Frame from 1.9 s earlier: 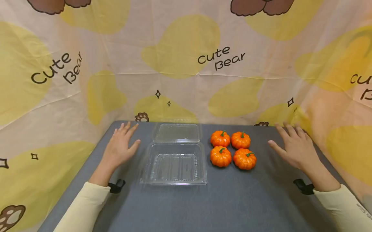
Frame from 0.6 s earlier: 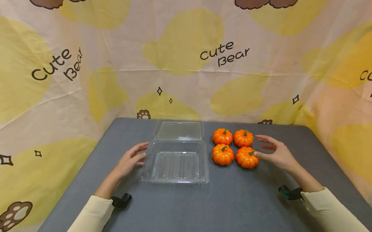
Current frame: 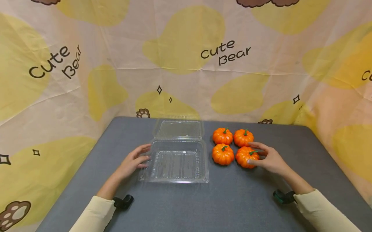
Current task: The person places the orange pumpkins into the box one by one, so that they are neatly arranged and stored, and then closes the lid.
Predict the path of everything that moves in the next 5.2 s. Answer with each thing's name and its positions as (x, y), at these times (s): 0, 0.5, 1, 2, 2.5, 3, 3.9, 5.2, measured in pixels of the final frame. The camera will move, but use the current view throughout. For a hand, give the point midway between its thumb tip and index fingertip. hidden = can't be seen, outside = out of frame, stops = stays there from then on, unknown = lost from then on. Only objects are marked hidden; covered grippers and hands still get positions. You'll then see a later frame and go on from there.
small orange pumpkin: (248, 157) (247, 157) (247, 157) (250, 154) (249, 147) (241, 141) (214, 146) (177, 156)
right hand: (246, 152) (244, 155) (244, 155) (247, 152) (246, 145) (236, 140) (209, 144) (170, 155)

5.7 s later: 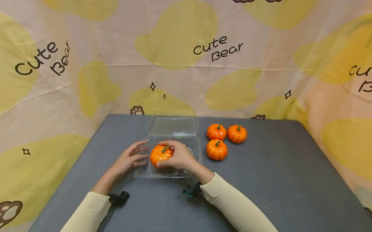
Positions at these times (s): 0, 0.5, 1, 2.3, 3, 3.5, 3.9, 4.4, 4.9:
small orange pumpkin: (162, 157) (157, 162) stops
right hand: (155, 155) (150, 160) (148, 162) (149, 158) (164, 151) (183, 145) (198, 143) (209, 141) (214, 144)

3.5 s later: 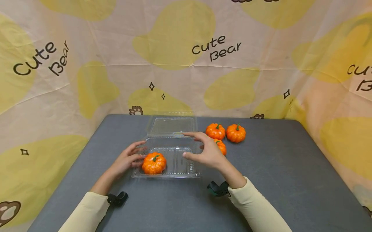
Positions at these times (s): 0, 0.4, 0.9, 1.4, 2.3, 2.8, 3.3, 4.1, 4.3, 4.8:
small orange pumpkin: (219, 148) (219, 148) (219, 148) (219, 148) (215, 149) (214, 149) (210, 145) (193, 148) (188, 150) (179, 157)
right hand: (181, 144) (196, 142) (208, 141) (213, 144) (212, 147) (212, 146) (208, 142) (191, 146) (185, 149) (175, 156)

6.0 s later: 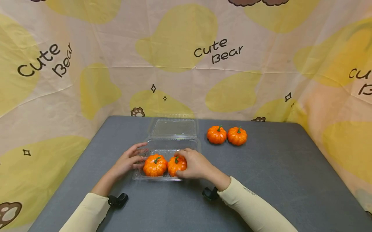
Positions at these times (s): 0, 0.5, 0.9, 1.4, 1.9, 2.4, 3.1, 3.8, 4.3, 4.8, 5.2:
right hand: (173, 165) (174, 166) (173, 159) (184, 138) (205, 125) (223, 119) (240, 117) (239, 126) (238, 130) stops

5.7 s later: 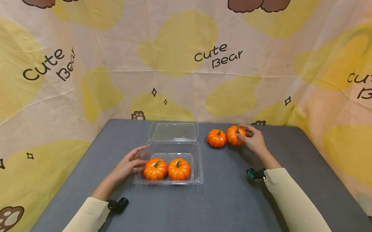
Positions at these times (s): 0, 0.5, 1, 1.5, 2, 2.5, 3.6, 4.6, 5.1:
small orange pumpkin: (236, 135) (229, 128) (213, 123) (192, 122) (172, 134) (161, 147) (160, 150) stops
right hand: (236, 130) (228, 124) (211, 119) (188, 119) (166, 132) (155, 147) (154, 153) stops

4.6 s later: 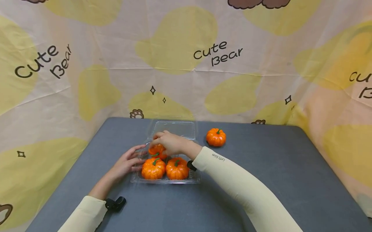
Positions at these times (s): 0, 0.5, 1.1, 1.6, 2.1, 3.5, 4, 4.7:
right hand: (153, 152) (153, 151) (156, 143) (169, 137) (182, 132) (216, 126) (217, 132) (216, 133)

